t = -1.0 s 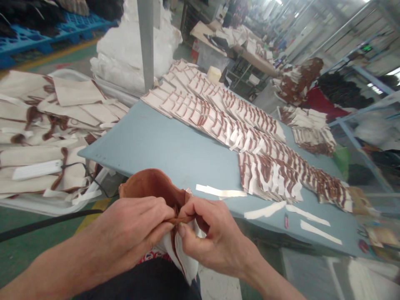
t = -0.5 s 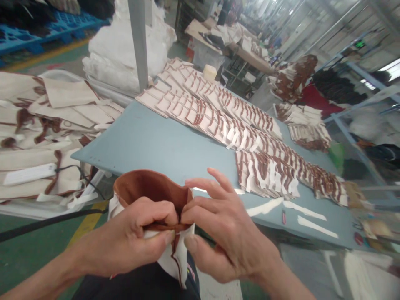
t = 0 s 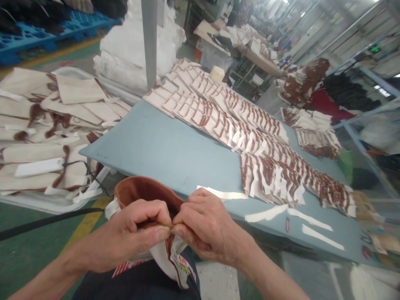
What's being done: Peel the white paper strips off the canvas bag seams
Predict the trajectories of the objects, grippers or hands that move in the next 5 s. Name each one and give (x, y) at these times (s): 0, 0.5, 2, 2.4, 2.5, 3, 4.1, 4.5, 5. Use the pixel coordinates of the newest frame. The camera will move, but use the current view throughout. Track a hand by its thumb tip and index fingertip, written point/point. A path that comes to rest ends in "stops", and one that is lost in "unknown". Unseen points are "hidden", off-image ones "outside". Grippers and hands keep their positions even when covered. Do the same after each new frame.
cream canvas bag with brown lining: (157, 221) (160, 223) (171, 209) (159, 212) (155, 213) (141, 223) (155, 232) (175, 233) (165, 228)
white paper strip: (112, 210) (110, 213) (131, 205) (122, 222) (119, 228) (117, 236) hidden hidden hidden
left hand: (166, 227)/(151, 239) (169, 239)/(150, 246) (188, 239)/(177, 244) unknown

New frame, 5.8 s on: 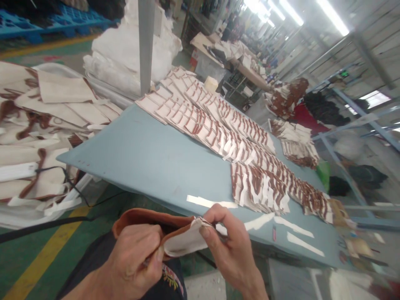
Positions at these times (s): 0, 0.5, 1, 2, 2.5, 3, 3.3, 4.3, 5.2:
cream canvas bag with brown lining: (168, 233) (185, 207) (183, 204) (192, 234) (187, 206) (184, 215) (182, 222) (161, 227) (156, 231)
white paper strip: hidden hidden (157, 197) (165, 202) (168, 205) hidden hidden hidden hidden
white paper strip: hidden hidden (152, 192) (135, 202) (155, 188) hidden hidden hidden hidden
left hand: (156, 238)/(154, 263) (187, 228)/(193, 209) (214, 217)/(217, 223) (191, 220)/(187, 227) (220, 229)/(222, 225) unknown
right hand: (202, 222)/(202, 233) (217, 208)/(215, 215) (222, 215)/(217, 221) (220, 207)/(215, 211) (223, 210)/(217, 216) unknown

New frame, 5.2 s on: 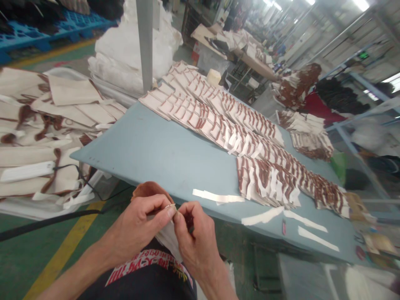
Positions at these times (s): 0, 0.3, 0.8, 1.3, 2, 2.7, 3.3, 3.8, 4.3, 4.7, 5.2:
cream canvas bag with brown lining: (161, 218) (158, 209) (148, 214) (158, 228) (180, 214) (174, 229) (179, 182) (178, 154) (178, 149) (175, 149) (150, 201)
white paper strip: hidden hidden hidden hidden hidden hidden (151, 223) (163, 192) (163, 187) (165, 186) (174, 196)
left hand: (172, 207)/(164, 227) (168, 206)/(161, 229) (166, 209)/(162, 230) (175, 214)/(162, 239) (192, 217)/(182, 235) (191, 203)/(166, 221) (171, 148)/(189, 161) (161, 139)/(177, 132) (156, 135)/(170, 125) (156, 132)/(170, 123) unknown
right hand: (176, 214)/(177, 223) (166, 216)/(170, 219) (168, 219)/(172, 214) (170, 236)/(169, 211) (188, 222)/(195, 234) (173, 210)/(191, 209) (191, 192)/(194, 190) (152, 202)/(167, 188) (157, 191)/(168, 179) (157, 186)/(161, 198) (174, 195)/(172, 215)

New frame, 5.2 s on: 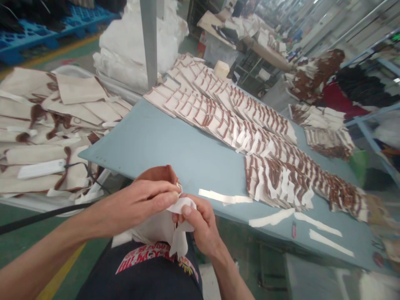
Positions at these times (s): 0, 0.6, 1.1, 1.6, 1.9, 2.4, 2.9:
cream canvas bag with brown lining: (156, 212) (156, 195) (162, 202) (156, 213) (163, 228) (166, 237) (160, 232)
white paper strip: (182, 207) (182, 206) (178, 221) (156, 263) (205, 194) (183, 191) (187, 198)
right hand: (182, 206)/(180, 226) (177, 207)/(178, 228) (175, 224)/(173, 250) (170, 262)/(172, 272) (205, 192)/(191, 206) (176, 205)/(179, 218) (180, 205)/(187, 225)

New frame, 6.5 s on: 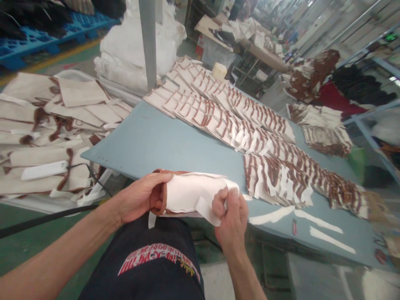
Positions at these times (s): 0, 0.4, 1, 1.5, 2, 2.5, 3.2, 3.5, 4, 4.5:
cream canvas bag with brown lining: (191, 194) (183, 191) (175, 188) (191, 187) (160, 212) (161, 220) (161, 226) (160, 226) (155, 199) (155, 209)
white paper strip: (207, 211) (198, 204) (191, 201) (179, 210) (182, 219) (189, 221) (193, 229) (189, 223) (183, 213) (185, 212)
white paper strip: (152, 219) (151, 217) (149, 214) (148, 211) (172, 206) (175, 214) (173, 219) (172, 219) (168, 210) (170, 209)
right hand: (231, 186)/(217, 203) (180, 204)/(191, 216) (177, 199)/(185, 207) (164, 213)/(175, 221) (183, 215)/(184, 231) (179, 217)/(182, 228) (183, 216)/(184, 234) (178, 215)/(178, 227) (171, 206)/(175, 217) (172, 206)/(180, 220)

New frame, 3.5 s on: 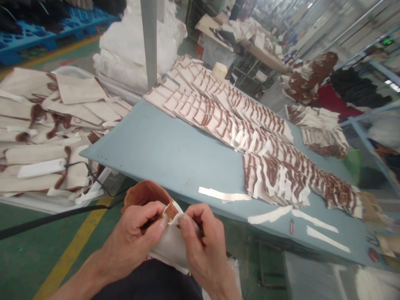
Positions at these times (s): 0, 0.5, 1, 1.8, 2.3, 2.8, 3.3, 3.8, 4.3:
cream canvas bag with brown lining: (162, 225) (157, 198) (157, 208) (156, 207) (160, 207) (164, 216) (166, 215) (163, 215) (161, 217)
white paper strip: (192, 222) (186, 213) (187, 211) (186, 211) hidden hidden hidden hidden hidden
white paper strip: (174, 218) (170, 209) (173, 208) (172, 204) (175, 207) (179, 203) (186, 210) (176, 205) (174, 205)
left hand: (167, 213)/(163, 234) (167, 207)/(163, 224) (170, 210)/(166, 227) (166, 206)/(158, 224) (171, 209)/(171, 228) (172, 210)/(172, 229) (172, 211)/(174, 226) (171, 202)/(164, 221) (169, 204)/(160, 224)
right hand: (181, 214)/(180, 226) (174, 206)/(177, 217) (175, 205)/(183, 219) (171, 205)/(178, 214) (181, 201)/(181, 216) (181, 198)/(182, 208) (188, 202)/(189, 215) (178, 204)/(179, 214) (176, 203)/(177, 214)

